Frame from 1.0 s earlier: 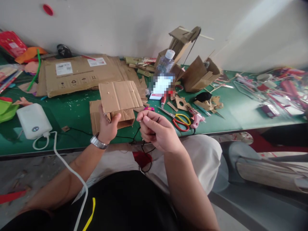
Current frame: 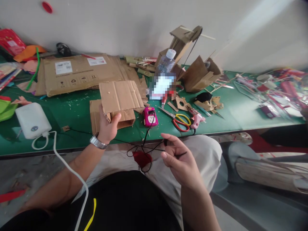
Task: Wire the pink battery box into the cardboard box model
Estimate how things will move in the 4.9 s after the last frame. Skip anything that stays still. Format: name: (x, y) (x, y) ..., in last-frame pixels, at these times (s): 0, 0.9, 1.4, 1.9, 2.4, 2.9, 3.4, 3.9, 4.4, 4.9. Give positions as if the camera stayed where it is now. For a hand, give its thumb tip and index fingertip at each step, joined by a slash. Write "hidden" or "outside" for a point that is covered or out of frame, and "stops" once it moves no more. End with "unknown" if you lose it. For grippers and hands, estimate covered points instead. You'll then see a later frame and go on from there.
thin black string: (154, 146) (122, 140) (123, 138) (124, 137) (134, 140) (133, 143) (141, 139) (141, 138) (135, 137) (138, 135)
right hand: (161, 151)/(161, 136) (125, 125)/(121, 114) (125, 114)/(124, 117) (127, 118)/(124, 118) (139, 132)/(136, 128) (135, 132)/(135, 130) (144, 131)/(146, 130) (143, 136)/(145, 136) (138, 139)/(137, 139) (140, 137)/(138, 139)

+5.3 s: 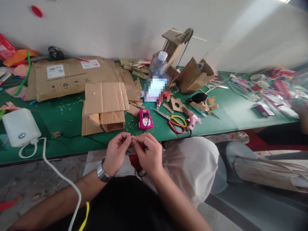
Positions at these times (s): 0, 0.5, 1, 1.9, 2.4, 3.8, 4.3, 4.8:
thin black string: (131, 136) (123, 132) (120, 132) (122, 134) (124, 136) (124, 133) (120, 143) (114, 138)
scissors with red and yellow handles: (171, 120) (171, 120) (175, 126) (144, 164) (142, 162) (141, 161) (136, 159) (123, 145)
left hand: (131, 136)/(131, 137) (123, 130)/(124, 132) (121, 131)/(120, 134) (122, 131)/(122, 133) (125, 136)/(125, 136) (122, 136)/(124, 135) (107, 144)/(99, 134) (107, 112)/(102, 100)
right hand: (133, 140)/(129, 139) (180, 126)/(175, 116) (175, 136)/(174, 124) (142, 174)/(141, 151) (142, 170)/(139, 149) (143, 170)/(139, 150) (136, 166)/(134, 147) (121, 151)/(124, 136)

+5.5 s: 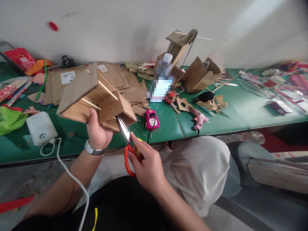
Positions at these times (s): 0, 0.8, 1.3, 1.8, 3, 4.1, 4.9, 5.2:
cardboard box model with flat roof: (95, 99) (73, 99) (78, 99) (86, 98) hidden (86, 96) (103, 93) (101, 97)
scissors with red and yellow handles: (129, 142) (119, 129) (120, 127) (122, 128) (130, 128) (131, 128) (129, 137) (121, 135)
left hand: (90, 107)/(98, 95) (59, 108)/(73, 85) (65, 105)/(82, 87) (67, 103)/(95, 87) unknown
right hand: (131, 151)/(130, 132) (126, 143)/(119, 121) (128, 142)/(122, 120) (133, 146)/(124, 121) (136, 138)/(132, 127) (136, 139)/(133, 130) (125, 147)/(131, 129) (116, 143)/(119, 129)

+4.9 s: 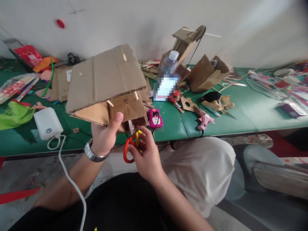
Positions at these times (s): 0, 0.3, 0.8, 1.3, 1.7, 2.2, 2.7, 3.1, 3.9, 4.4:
cardboard box model with flat roof: (109, 90) (108, 93) (111, 96) (114, 98) (114, 98) (115, 99) (113, 98) (112, 97) (113, 100) (111, 100)
scissors with red and yellow handles: (132, 135) (124, 132) (125, 133) (125, 132) (127, 132) (127, 132) (122, 134) (119, 134) (116, 137) (117, 137)
left hand: (120, 113)/(115, 99) (126, 117)/(89, 86) unknown
right hand: (129, 145)/(134, 127) (119, 140)/(123, 126) (121, 140)/(124, 127) (123, 141)/(125, 127) (123, 141)/(126, 127) (124, 142)/(127, 128) (118, 145)/(124, 128) (111, 148)/(121, 128) (111, 155)/(120, 130) (113, 154)/(121, 131)

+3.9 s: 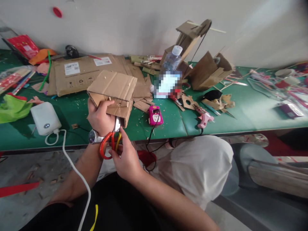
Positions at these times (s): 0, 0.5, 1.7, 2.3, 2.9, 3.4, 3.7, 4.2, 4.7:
thin black string: hidden hidden hidden hidden hidden (122, 138) (122, 138) (122, 138) (94, 136)
scissors with red and yellow handles: (116, 133) (117, 134) (121, 144) (121, 142) (126, 144) (141, 153) (181, 129) (176, 122) (174, 123)
left hand: (109, 109)/(113, 102) (110, 115)/(114, 100) (130, 124)/(125, 109) (129, 123)/(125, 107) (130, 124)/(126, 106) (114, 138)/(115, 137) (117, 137)/(117, 130) (129, 125)/(124, 111) (127, 124)/(126, 113)
right hand: (110, 151)/(120, 126) (113, 150)/(120, 127) (120, 152)/(123, 130) (117, 153)/(124, 129) (123, 162)/(128, 138) (142, 164)/(144, 147) (179, 137)/(182, 128) (177, 128)/(178, 121) (177, 107)/(174, 106)

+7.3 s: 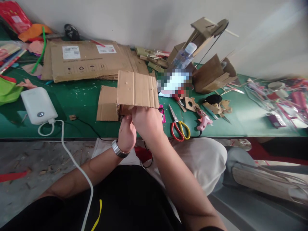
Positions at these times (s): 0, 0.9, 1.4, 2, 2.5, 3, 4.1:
thin black string: (96, 132) (128, 136) (129, 134) (147, 102) (182, 112) (173, 106) (188, 103)
left hand: (132, 112)/(136, 113) (123, 139)/(116, 123) unknown

